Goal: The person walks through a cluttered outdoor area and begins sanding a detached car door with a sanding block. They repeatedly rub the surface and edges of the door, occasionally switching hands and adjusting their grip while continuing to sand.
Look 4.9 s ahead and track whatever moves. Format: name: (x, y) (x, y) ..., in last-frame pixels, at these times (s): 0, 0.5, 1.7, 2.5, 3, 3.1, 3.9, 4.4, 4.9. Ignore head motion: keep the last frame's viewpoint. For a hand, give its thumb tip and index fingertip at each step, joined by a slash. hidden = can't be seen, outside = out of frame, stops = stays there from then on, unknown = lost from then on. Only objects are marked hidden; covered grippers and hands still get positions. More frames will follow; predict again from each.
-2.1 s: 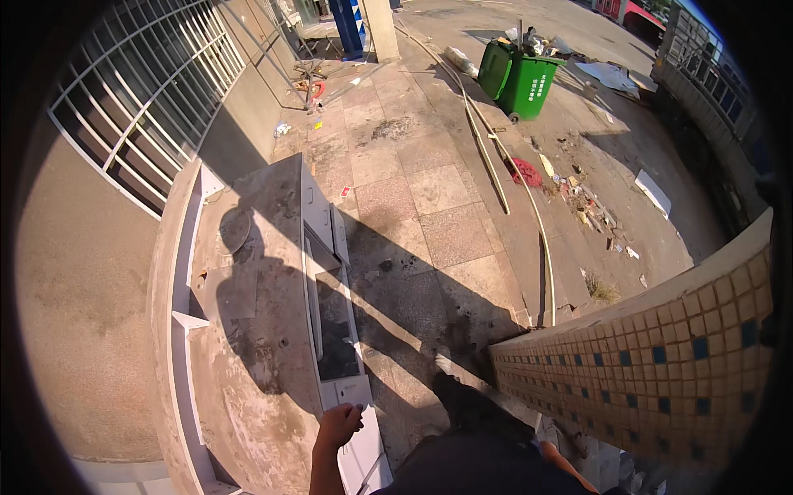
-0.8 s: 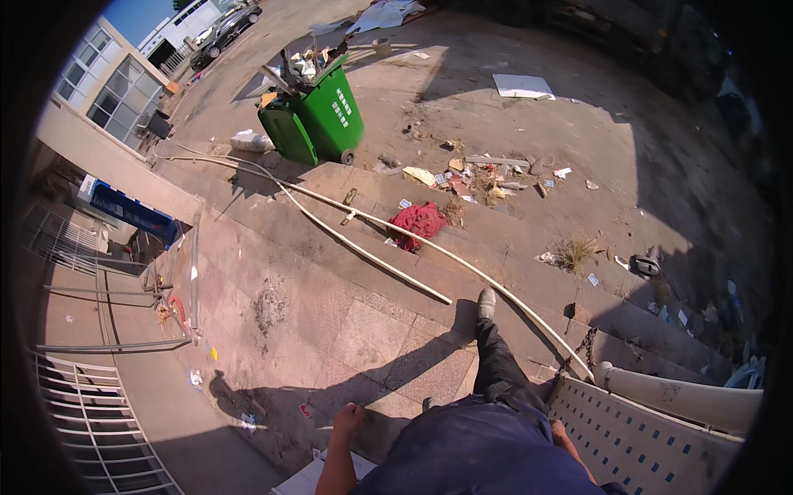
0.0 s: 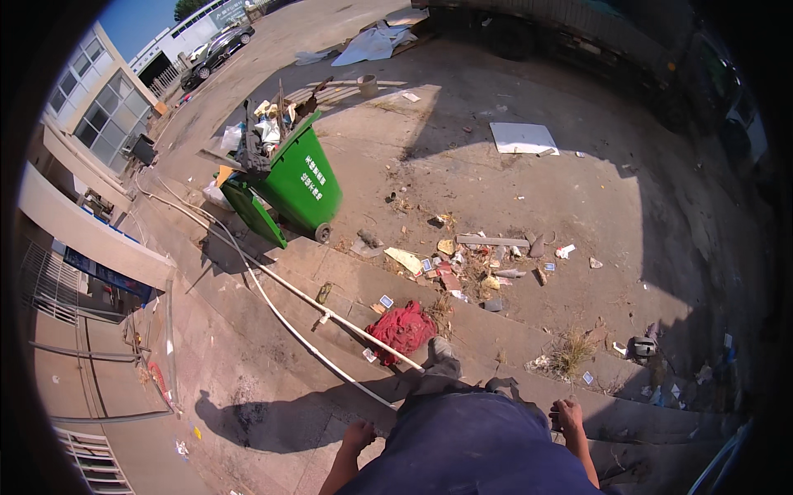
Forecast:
left hand: (370, 423)/(373, 432) (352, 354)/(354, 365) (344, 160)/(344, 166) (352, 110)/(353, 115) (359, 96)/(362, 101) (373, 96)/(374, 102) (368, 78)/(366, 84) (374, 78)/(368, 85) (376, 80)/(374, 87)
right hand: (557, 400)/(551, 403) (526, 312)/(524, 318) (456, 165)/(456, 168) (423, 94)/(425, 96) (400, 72)/(401, 74) (395, 70)/(395, 72) (380, 78)/(383, 80) (366, 87)/(370, 90) (373, 80)/(375, 82)

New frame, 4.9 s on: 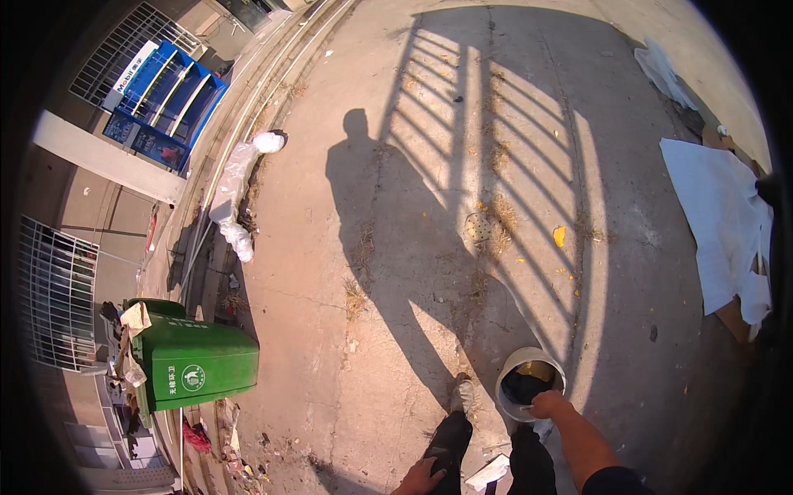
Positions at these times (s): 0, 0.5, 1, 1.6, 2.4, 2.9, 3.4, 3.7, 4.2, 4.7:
off-white plastic bucket: (530, 384) outside outside outside outside outside outside outside outside outside
black sandpaper sanding block: (525, 389) hidden hidden outside hidden hidden hidden hidden outside outside
yellow and gray cloth: (535, 370) (461, 463) outside outside outside outside outside outside outside outside
left hand: (446, 471)/(436, 456) outside/(455, 494) outside outside outside outside outside outside outside outside
right hand: (533, 410)/(538, 408) outside/(490, 491) outside (401, 474)/(409, 475) outside outside outside outside outside outside

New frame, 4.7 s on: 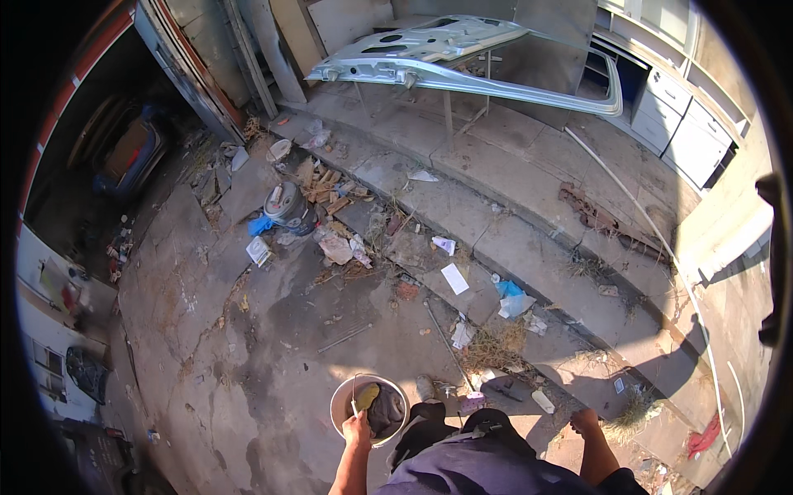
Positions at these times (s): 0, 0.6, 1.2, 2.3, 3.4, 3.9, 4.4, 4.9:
off-white plastic bucket: (369, 410) (411, 192) (430, 170) stops
black sandpaper sanding block: (387, 410) (417, 216) (436, 187) (459, 185) (482, 88) (472, 89) (487, 83) (476, 82)
yellow and gray cloth: (367, 397) (407, 211) (432, 187) (432, 187) (415, 58) (418, 70) (426, 63) (434, 47)
left hand: (363, 408)/(367, 420) (400, 213)/(398, 222) (408, 184)/(405, 188) (435, 221)/(436, 206) (400, 53)/(411, 51) (409, 69)/(417, 62) (419, 55)/(422, 53) (428, 41)/(437, 30)
right hand: (570, 410)/(569, 417) (498, 338)/(493, 347) (440, 194)/(441, 197) (473, 195)/(470, 194) (472, 104)/(486, 89) (455, 106)/(463, 90) (467, 98)/(478, 87) (463, 95)/(475, 88)

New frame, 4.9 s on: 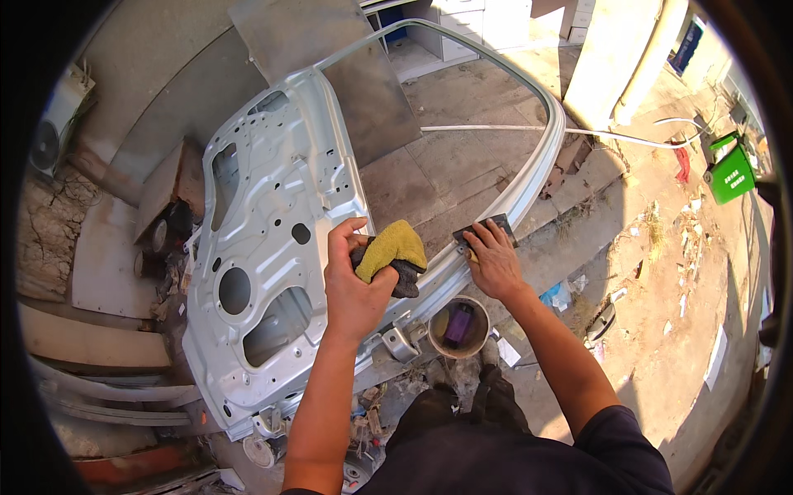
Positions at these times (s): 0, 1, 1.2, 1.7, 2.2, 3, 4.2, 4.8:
black sandpaper sanding block: (484, 236) (393, 306) (416, 286) (433, 275) (421, 283) (484, 238) (500, 224) (467, 262)
yellow and gray cloth: (393, 256) (336, 309) (334, 312) (336, 307) (336, 306) (418, 245) (400, 270) (409, 270)
left hand: (386, 263)/(365, 223) (330, 324)/(307, 294) (327, 331)/(309, 303) (327, 325)/(316, 302) (327, 324)/(316, 303) (423, 244)/(411, 227) (407, 270)/(397, 251) (410, 274)/(401, 254)
right hand: (468, 260)/(465, 235) (390, 335)/(377, 307) (422, 316)/(402, 291) (451, 310)/(419, 298) (439, 304)/(407, 309) (472, 271)/(463, 243) (467, 236)/(497, 219) (440, 268)/(471, 250)

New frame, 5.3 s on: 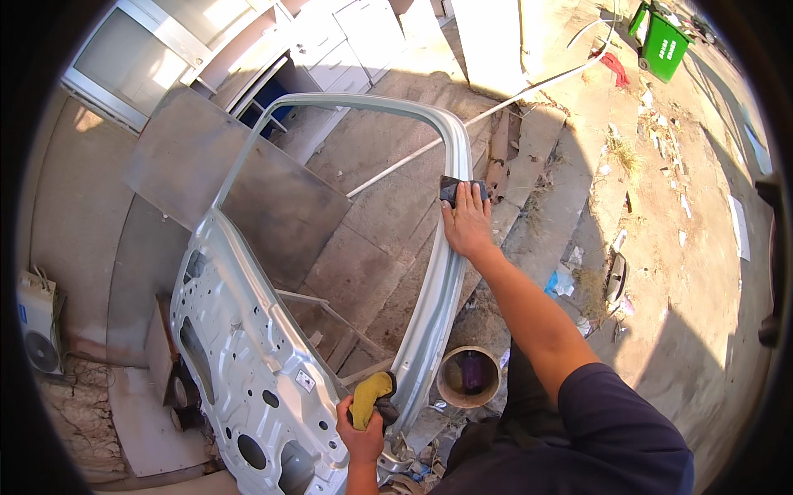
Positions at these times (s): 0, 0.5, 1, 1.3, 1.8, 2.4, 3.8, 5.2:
black sandpaper sanding block: (463, 192) (455, 163) (446, 173) (444, 220) (443, 207) (450, 145) (401, 127) (449, 146)
yellow and gray cloth: (374, 398) (374, 413) (400, 232) (390, 183) (408, 195) (416, 176) (415, 142) (459, 202)
left hand: (373, 411)/(355, 398) (382, 430)/(362, 407) (399, 250)/(382, 224) (393, 201)/(375, 171) (408, 213)/(391, 183) (409, 191)/(396, 163) (411, 145)/(402, 141) (465, 205)/(453, 207)
right hand: (442, 215)/(463, 192) (444, 197)/(453, 157) (450, 204)/(438, 172) (460, 241)/(435, 213) (451, 237)/(439, 201) (439, 172)/(451, 143) (409, 140)/(397, 121) (468, 156)/(433, 143)

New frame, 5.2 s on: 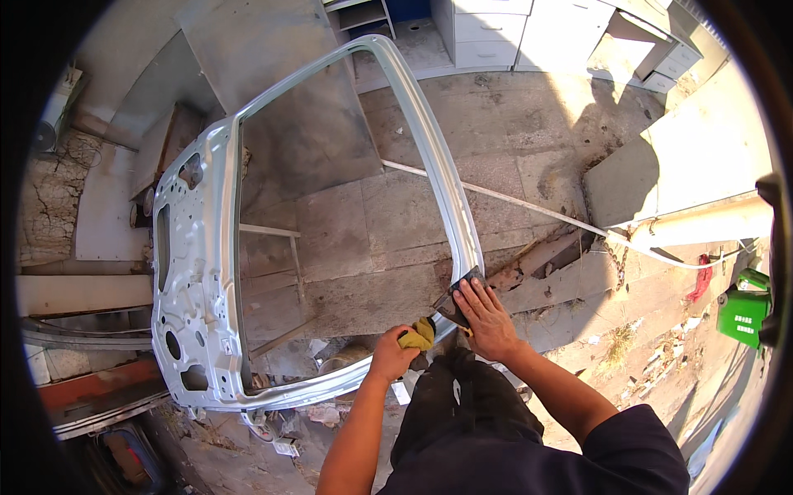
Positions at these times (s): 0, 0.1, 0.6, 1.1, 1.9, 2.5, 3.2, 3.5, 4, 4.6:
black sandpaper sanding block: (461, 298) (455, 271) (469, 282) (456, 268) (451, 218) (426, 170) (423, 159) (378, 60) (393, 96) (376, 64)
yellow and gray cloth: (418, 339) (417, 338) (419, 337) (420, 336) (456, 321) (454, 328) (463, 279) (468, 272) (477, 268) (447, 190)
left hand: (416, 349)/(411, 335) (416, 350)/(411, 335) (418, 349)/(415, 333) (421, 350)/(417, 333) (457, 337)/(451, 319) (460, 339)/(450, 325) (472, 285)/(454, 278) (477, 279)/(458, 272) (486, 274)/(465, 269) (458, 194)/(443, 189)
right hand: (464, 320)/(453, 283) (456, 299)/(447, 261) (453, 299)/(465, 262) (444, 287)/(454, 245) (444, 243)/(450, 203) (420, 198)/(422, 152) (417, 182)/(413, 136) (377, 86)/(375, 59) (402, 116)/(386, 88) (376, 81)/(370, 55)

